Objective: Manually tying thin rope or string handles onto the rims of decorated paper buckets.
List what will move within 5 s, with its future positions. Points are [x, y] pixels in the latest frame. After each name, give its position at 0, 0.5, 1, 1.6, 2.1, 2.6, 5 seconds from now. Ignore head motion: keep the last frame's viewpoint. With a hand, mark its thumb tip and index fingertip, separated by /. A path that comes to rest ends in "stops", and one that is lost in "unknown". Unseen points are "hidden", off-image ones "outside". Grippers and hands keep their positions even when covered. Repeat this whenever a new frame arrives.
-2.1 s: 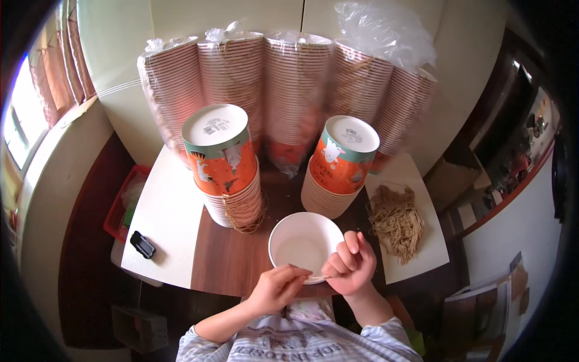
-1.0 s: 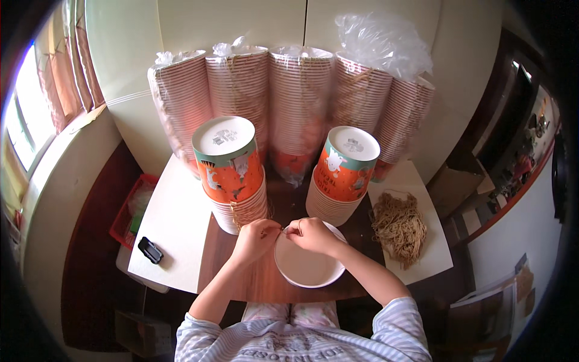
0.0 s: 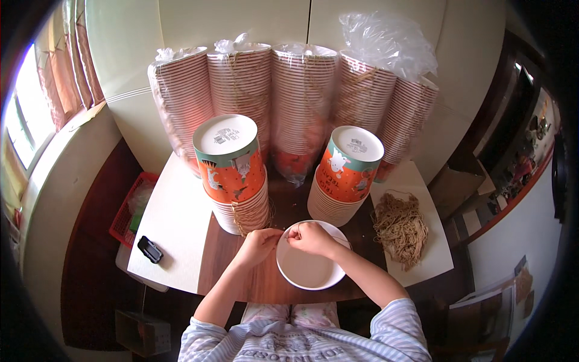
orange and teal paper bucket: [312, 256] [316, 251] [302, 238] stops
piece of tan twine: [288, 234] [290, 244] [299, 245] [292, 242] [289, 254] [280, 264] [285, 265]
left hand: [277, 237]/[282, 233] [275, 262]/[277, 256] [258, 265]/[260, 267] [291, 256]/[289, 253] [281, 255]/[281, 255] [276, 263]/[274, 259] [280, 267]/[281, 261]
right hand: [289, 239]/[290, 237] [288, 255]/[284, 252] [298, 253]/[290, 250] [293, 253]/[284, 250] [298, 254]/[299, 249] [285, 281]/[286, 275] [288, 264]/[293, 257]

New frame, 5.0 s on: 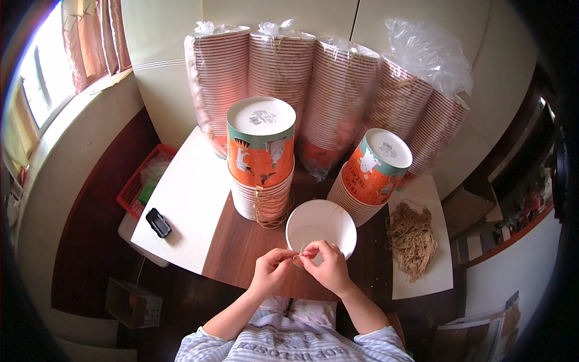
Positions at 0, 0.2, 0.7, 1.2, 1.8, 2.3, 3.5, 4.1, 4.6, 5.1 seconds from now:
piece of tan twine: [299, 258] [300, 254] [303, 252] [327, 235] [325, 237] [325, 242] [323, 241] [322, 241] [324, 240] [317, 248]
right hand: [303, 257]/[309, 251] [302, 258]/[309, 251] [307, 259]/[305, 245] [299, 265]/[302, 259] [304, 257]/[308, 254] [306, 257]/[308, 254] [306, 256]/[308, 254] [308, 257]/[311, 255] [309, 256]/[311, 254] [312, 250]/[320, 242]

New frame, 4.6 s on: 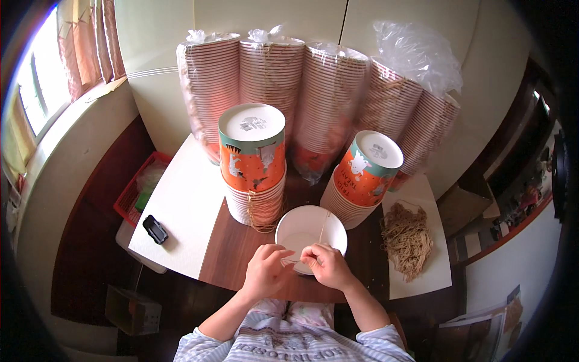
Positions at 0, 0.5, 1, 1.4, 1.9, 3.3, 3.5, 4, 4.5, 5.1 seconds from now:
orange and teal paper bucket: [311, 237] [311, 237] [304, 243] [305, 246] [303, 245] [319, 243] [321, 244] [314, 255] [252, 173] [251, 130]
piece of tan twine: [318, 243] [310, 250] [317, 257] [320, 264] [320, 260] [330, 260] [332, 259] [319, 274] [283, 228] [250, 181]
left hand: [292, 263]/[290, 255] [295, 263]/[292, 261] [282, 274]/[280, 270] [276, 278]/[276, 274] [284, 280]/[284, 279] [292, 267]/[289, 264] [291, 264]/[287, 262] [276, 249]/[283, 236] [211, 151]/[217, 147] [217, 137]/[225, 146]
right hand: [303, 258]/[305, 257] [306, 253]/[313, 244] [300, 292]/[300, 282] [289, 299]/[285, 291] [287, 297]/[287, 293] [289, 291]/[286, 287] [295, 294]/[292, 290] [329, 276]/[330, 273] [318, 141]/[309, 147] [285, 152]/[286, 143]

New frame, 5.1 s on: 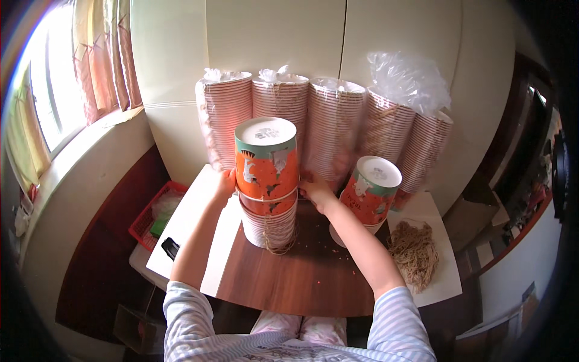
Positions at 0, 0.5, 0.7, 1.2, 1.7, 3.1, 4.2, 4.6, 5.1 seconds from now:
orange and teal paper bucket: [267, 161] [270, 173] stops
orange and teal paper bucket: [371, 190] [371, 190] [371, 190] [371, 190] [371, 190] [320, 288] stops
piece of tan twine: [266, 206] [268, 223] [267, 225] [269, 226] hidden hidden hidden hidden hidden
piece of tan twine: hidden hidden hidden hidden hidden hidden [376, 276] [366, 281] [365, 283]
left hand: [235, 167]/[242, 176] [238, 178]/[245, 184] [236, 181]/[243, 186] [235, 188]/[240, 194] [278, 265]/[271, 273] [289, 280]/[294, 266] [287, 285]/[288, 272] stops
right hand: [297, 180]/[297, 172] [298, 192]/[297, 182] [298, 194]/[296, 185] [302, 201]/[305, 189] [378, 188]/[384, 185] [354, 273]/[348, 274] [343, 293]/[346, 283] [379, 271]/[385, 272] [373, 275]/[375, 273]

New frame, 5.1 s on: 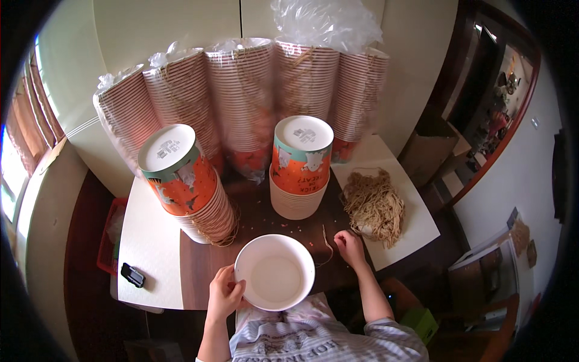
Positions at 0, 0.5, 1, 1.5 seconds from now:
piece of tan twine: [329, 250] [330, 250] [313, 239] [296, 245]
left hand: [242, 280]/[239, 266] [245, 281]/[239, 266] [262, 262]/[258, 246] [288, 251]/[286, 244]
right hand: [335, 239]/[337, 237] [323, 234]/[328, 233] [318, 227]/[318, 228] [302, 245]/[302, 242]

